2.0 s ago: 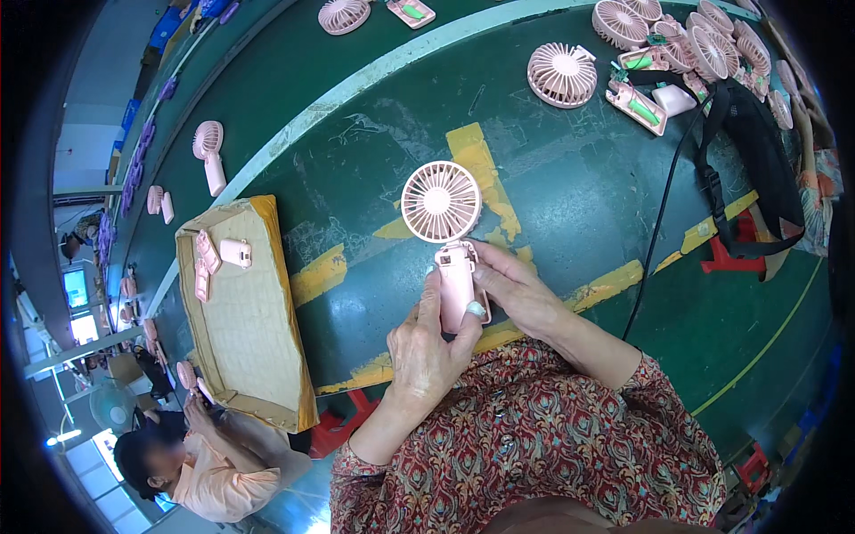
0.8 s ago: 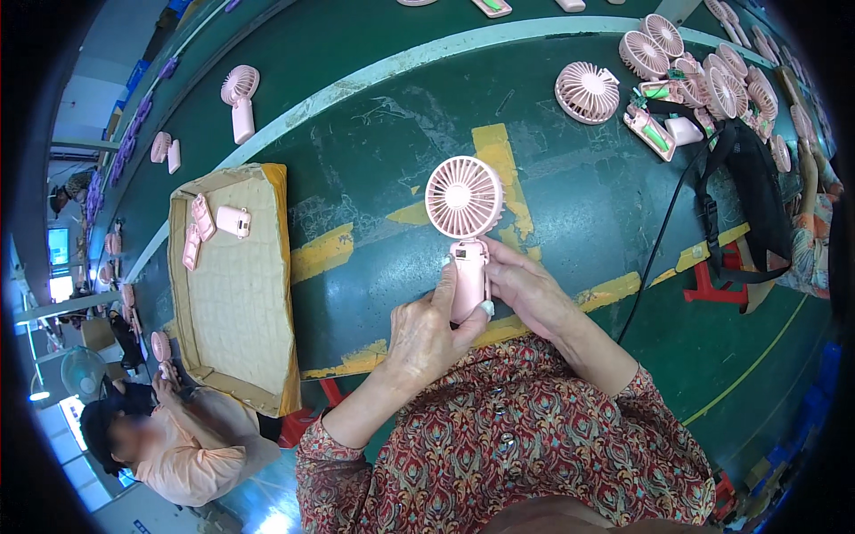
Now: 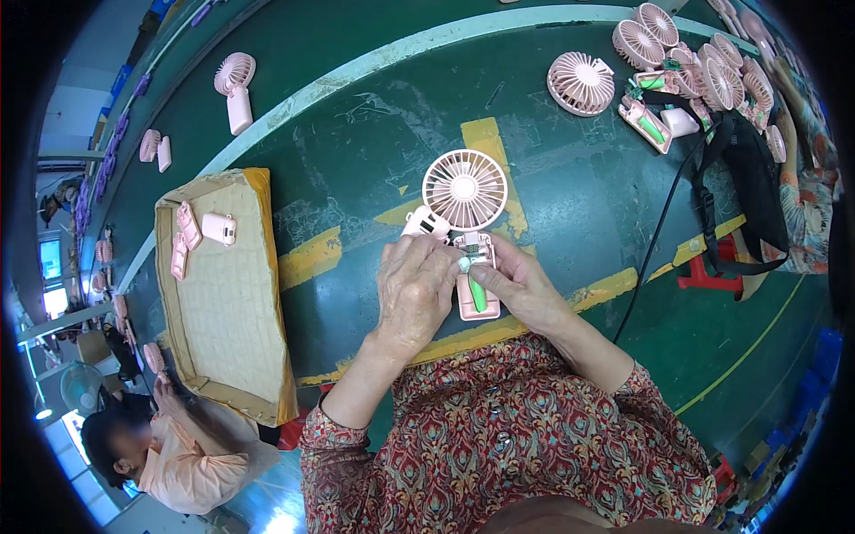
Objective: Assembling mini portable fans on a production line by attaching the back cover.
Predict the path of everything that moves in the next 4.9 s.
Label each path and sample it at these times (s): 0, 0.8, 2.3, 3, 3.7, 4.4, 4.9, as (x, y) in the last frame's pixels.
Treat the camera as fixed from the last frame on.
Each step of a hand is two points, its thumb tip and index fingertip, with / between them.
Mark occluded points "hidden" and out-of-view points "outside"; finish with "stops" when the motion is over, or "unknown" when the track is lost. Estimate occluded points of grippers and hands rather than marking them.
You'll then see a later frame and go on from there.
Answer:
pink mini fan: (470, 227) (464, 227) (464, 229) (456, 235) (487, 229) (494, 218) (509, 207)
pink fan back cover: (425, 224) (404, 221) (454, 279) (454, 283) (477, 277) (480, 264) (489, 253)
left hand: (452, 270)/(454, 255) (446, 261)/(453, 252) (470, 312)/(430, 265) (470, 319)/(432, 273) (482, 301)/(471, 285) (478, 288)/(466, 276) (492, 281)/(473, 272)
right hand: (473, 268)/(463, 239) (475, 261)/(461, 242) (474, 260)/(457, 242) (469, 279)/(453, 242) (481, 274)/(467, 239) (487, 257)/(470, 226) (505, 234)/(485, 215)

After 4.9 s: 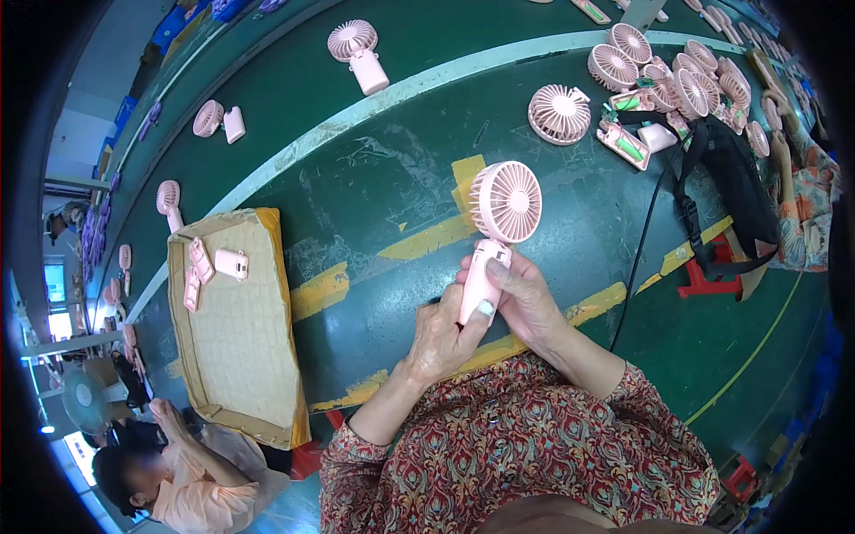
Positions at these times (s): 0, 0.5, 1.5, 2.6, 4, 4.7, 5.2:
pink mini fan: (497, 238) (354, 113) (376, 35) stops
pink fan back cover: (484, 280) (342, 163) (347, 78) stops
pink mini fan: (218, 121) (218, 121) (245, 94) (460, 289) (431, 346) (445, 358) (462, 337)
left hand: (487, 306)/(469, 299) (333, 187)/(335, 180) (265, 109)/(265, 120) (386, 279)/(363, 253) (390, 289)/(392, 253) (400, 297)/(394, 257) (431, 283)/(422, 256)
right hand: (494, 263)/(476, 246) (446, 227)/(435, 222) (412, 235)/(408, 225) (429, 322)/(424, 294) (480, 313)/(490, 301) (490, 318)/(480, 315) (480, 335)/(471, 326)

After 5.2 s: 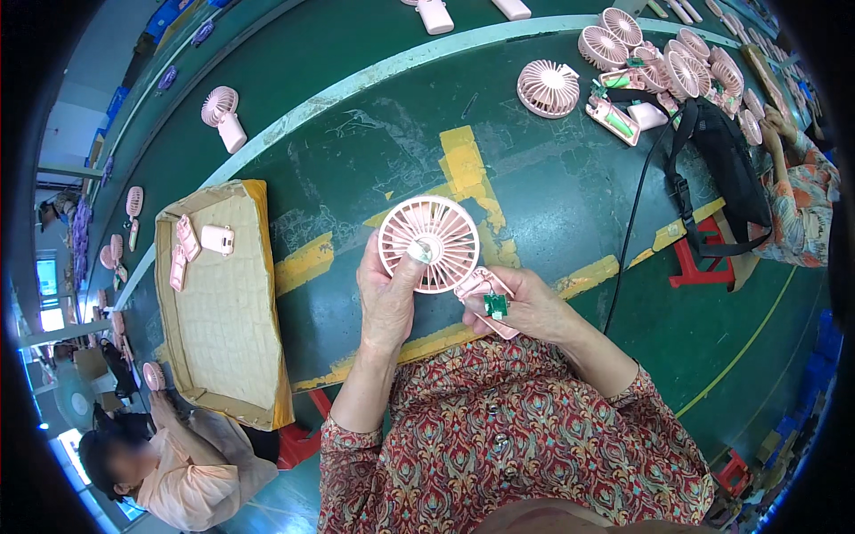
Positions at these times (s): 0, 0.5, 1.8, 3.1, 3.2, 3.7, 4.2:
pink mini fan: (448, 262) (446, 260) (453, 266) (456, 242) (449, 237) (454, 234) (456, 236)
left hand: (418, 244)/(409, 219) (417, 243)/(410, 216) (425, 255)/(407, 215) (455, 266)/(434, 241) (489, 290)/(468, 260) (465, 273)/(465, 258) (451, 272)/(446, 252)
right hand: (469, 302)/(459, 295) (470, 298)/(462, 294) (480, 283)/(473, 279) (466, 264)/(465, 273) (464, 267)/(465, 269) (468, 245)/(461, 267) (484, 239)/(462, 255)

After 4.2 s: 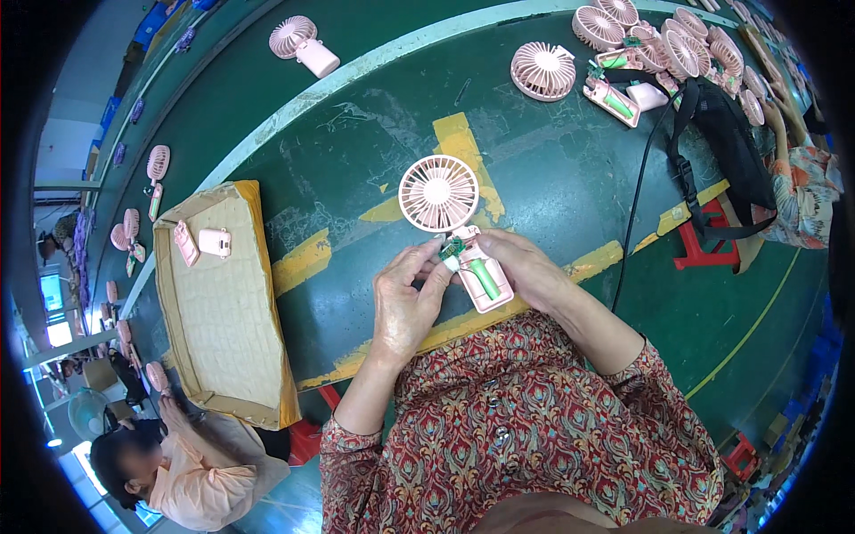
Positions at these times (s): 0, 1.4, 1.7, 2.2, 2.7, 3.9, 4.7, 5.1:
pink fan back cover: (214, 242) (214, 242) (214, 242) (214, 242) (214, 242) (219, 255) (453, 271) (455, 267)
left hand: (449, 264)/(443, 245) (441, 261)/(440, 256) (442, 262)/(442, 253) (446, 277)/(456, 250) (453, 285)/(467, 250) (225, 276)/(216, 262) (464, 306)/(422, 258) (468, 302)/(423, 259)
right hand: (481, 229)/(460, 247) (472, 234)/(453, 245) (472, 234)/(453, 246) (469, 250)/(449, 246) (469, 265)/(452, 249) (475, 232)/(455, 234) (467, 245)/(450, 242) (466, 256)/(446, 232)

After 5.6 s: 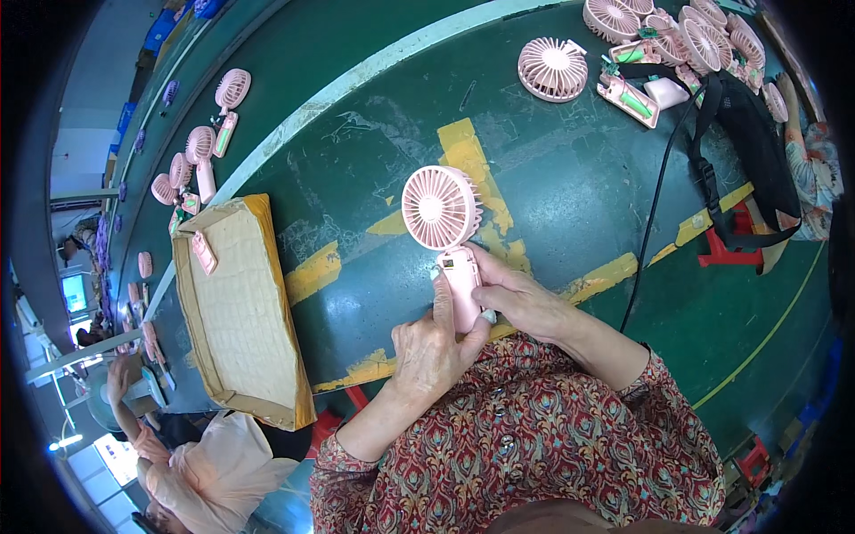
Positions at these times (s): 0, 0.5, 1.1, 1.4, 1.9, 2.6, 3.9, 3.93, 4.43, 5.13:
pink mini fan: (448, 240) (434, 254) (427, 260) (427, 264) (437, 258) (429, 216) outside stops
pink fan back cover: (461, 287) (454, 296) (450, 301) (448, 307) (438, 310) (423, 272) outside stops
pink mini fan: (230, 105) (230, 105) (230, 105) (230, 105) (230, 105) (230, 105) (299, 66) (301, 75) (420, 235) (434, 331)
left hand: (480, 321)/(436, 275) (483, 323)/(435, 274) (488, 324)/(441, 276) (492, 325)/(442, 276) (480, 303)/(480, 292) (466, 274)/(470, 264) (303, 102)/(293, 82) (309, 116)/(300, 92) (423, 263)/(410, 234) (399, 324)/(382, 281)
right hand: (478, 294)/(451, 246) (475, 293)/(452, 250) (470, 285)/(455, 250) (469, 276)/(456, 250) (472, 278)/(459, 248) (465, 233)/(453, 210) (420, 197)/(413, 185) (419, 195)/(412, 184) (457, 232)/(438, 251) (480, 267)/(483, 266)

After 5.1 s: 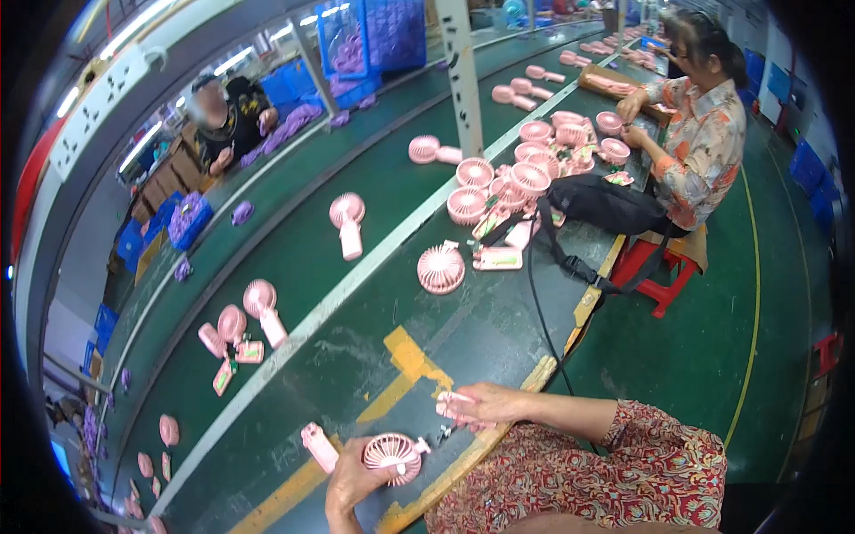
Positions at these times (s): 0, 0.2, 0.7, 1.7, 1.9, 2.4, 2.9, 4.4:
pink mini fan: (417, 443) (397, 423) (395, 423) (393, 425) (394, 423) (397, 416) (399, 394) (404, 390)
left hand: (401, 471)/(379, 448) (387, 443)/(365, 420) (401, 453)/(387, 425) (391, 414)/(374, 390) (395, 412)/(379, 390) (405, 406)/(389, 387) (434, 419)/(434, 413) (428, 424)/(426, 421)
right hand: (444, 408)/(450, 413) (451, 397)/(460, 407) (453, 388)/(458, 400) (454, 439)/(450, 440) (454, 437)/(448, 439) (449, 424)/(447, 432) (442, 402)/(438, 417) (442, 392)/(433, 409)

